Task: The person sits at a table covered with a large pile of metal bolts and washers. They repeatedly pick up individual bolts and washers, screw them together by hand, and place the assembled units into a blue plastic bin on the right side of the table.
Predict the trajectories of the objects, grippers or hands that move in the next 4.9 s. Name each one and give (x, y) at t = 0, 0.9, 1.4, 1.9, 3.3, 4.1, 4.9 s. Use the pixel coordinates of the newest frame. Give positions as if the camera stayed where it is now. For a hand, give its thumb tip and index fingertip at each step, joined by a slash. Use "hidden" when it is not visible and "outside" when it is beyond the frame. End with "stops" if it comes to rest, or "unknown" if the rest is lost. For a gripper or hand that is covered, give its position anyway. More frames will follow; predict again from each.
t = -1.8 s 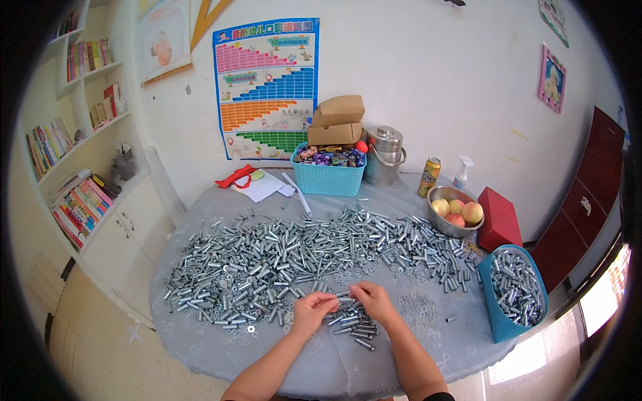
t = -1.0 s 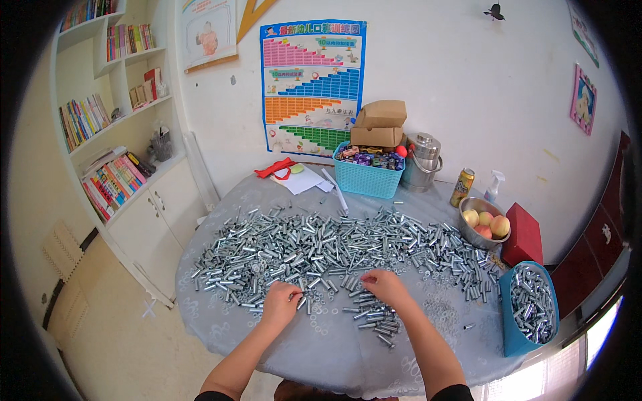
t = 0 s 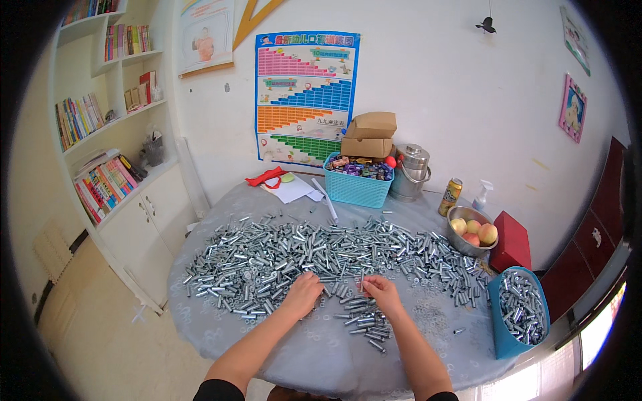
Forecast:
silver expansion bolt: (362, 282) (339, 290) (339, 292) (347, 302) (350, 300) (348, 295) (345, 289)
left hand: (315, 293)/(320, 291) (335, 290)/(336, 284) (338, 295)/(336, 287) (349, 307)/(350, 301) (344, 302)/(345, 298) (340, 298)/(343, 297) (337, 292)/(340, 292)
right hand: (365, 282)/(362, 281) (358, 305)/(359, 299) (356, 306)/(358, 287) (357, 298)/(350, 292) (396, 290)/(401, 285) (371, 292)/(371, 288) (370, 294)/(376, 291)

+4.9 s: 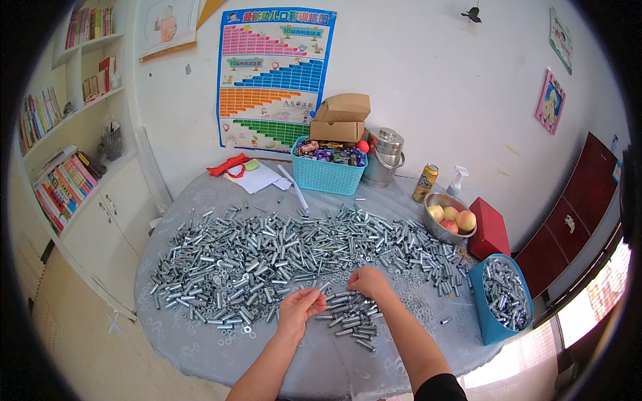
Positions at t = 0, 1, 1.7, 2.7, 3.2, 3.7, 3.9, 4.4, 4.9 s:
silver expansion bolt: (323, 288) (323, 288) (324, 289) (340, 298) (336, 298) (340, 300) (333, 299) hidden hidden
small metal nut: (351, 282) (333, 280) (344, 278) (349, 294) (347, 296) hidden hidden hidden hidden
left hand: (315, 292)/(318, 291) (314, 293)/(318, 293) (315, 293)/(319, 293) (327, 302)/(330, 299) (319, 296)/(322, 295) (337, 309)/(333, 302) (323, 299)/(317, 293) (284, 292)/(280, 288) (288, 285)/(290, 284)
right hand: (348, 289)/(353, 284) (337, 279)/(334, 279) (343, 282)/(345, 277) (351, 286)/(353, 299) (352, 286)/(345, 289) (349, 292)/(347, 293) (345, 297)/(346, 296) (334, 282)/(334, 278) (325, 270)/(320, 266)

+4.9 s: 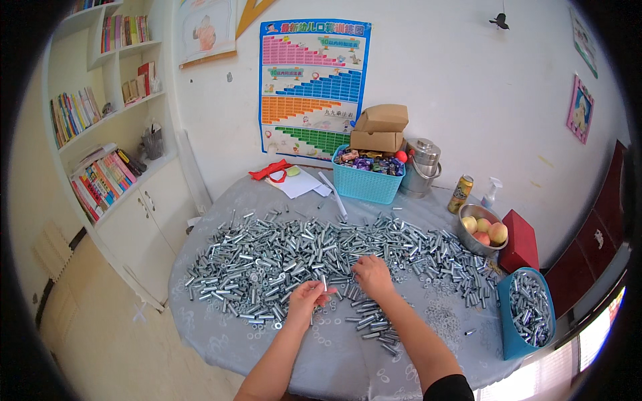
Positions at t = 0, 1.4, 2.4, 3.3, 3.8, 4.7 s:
silver expansion bolt: (324, 284) (324, 287) (332, 295) (344, 298) stops
left hand: (322, 286)/(325, 286) (328, 291)/(326, 275) (328, 293)/(326, 289) (334, 298)/(334, 297) stops
right hand: (359, 275)/(355, 271) (348, 313)/(347, 304) (347, 306)/(350, 302) (389, 292)/(391, 288) (383, 295)/(387, 293) (361, 295)/(361, 292)

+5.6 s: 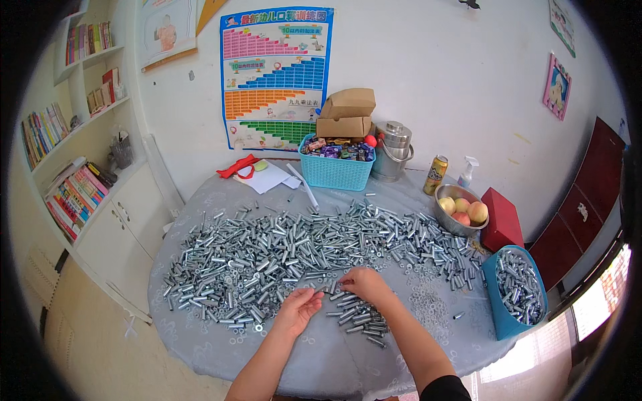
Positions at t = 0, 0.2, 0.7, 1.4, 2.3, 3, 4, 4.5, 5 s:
silver expansion bolt: (319, 291) (320, 291) (327, 293) (332, 297) (327, 294) (330, 295) (370, 286) hidden hidden
silver expansion bolt: hidden hidden hidden hidden hidden hidden hidden (280, 288) (295, 291)
left hand: (307, 291)/(311, 291) (309, 291)/(311, 292) (313, 294)/(313, 294) (320, 298)/(320, 296) (314, 294)/(313, 293) (316, 295)/(315, 295) (290, 286)/(283, 288) (286, 292)/(275, 295) (290, 286)/(294, 285)
right hand: (343, 287)/(343, 282) (347, 283)/(347, 276) (342, 296)/(341, 287) (343, 296)/(346, 297) (350, 288)/(342, 293) (343, 294)/(339, 290) (364, 283)/(367, 281) (324, 268)/(326, 264) (321, 272)/(322, 267)

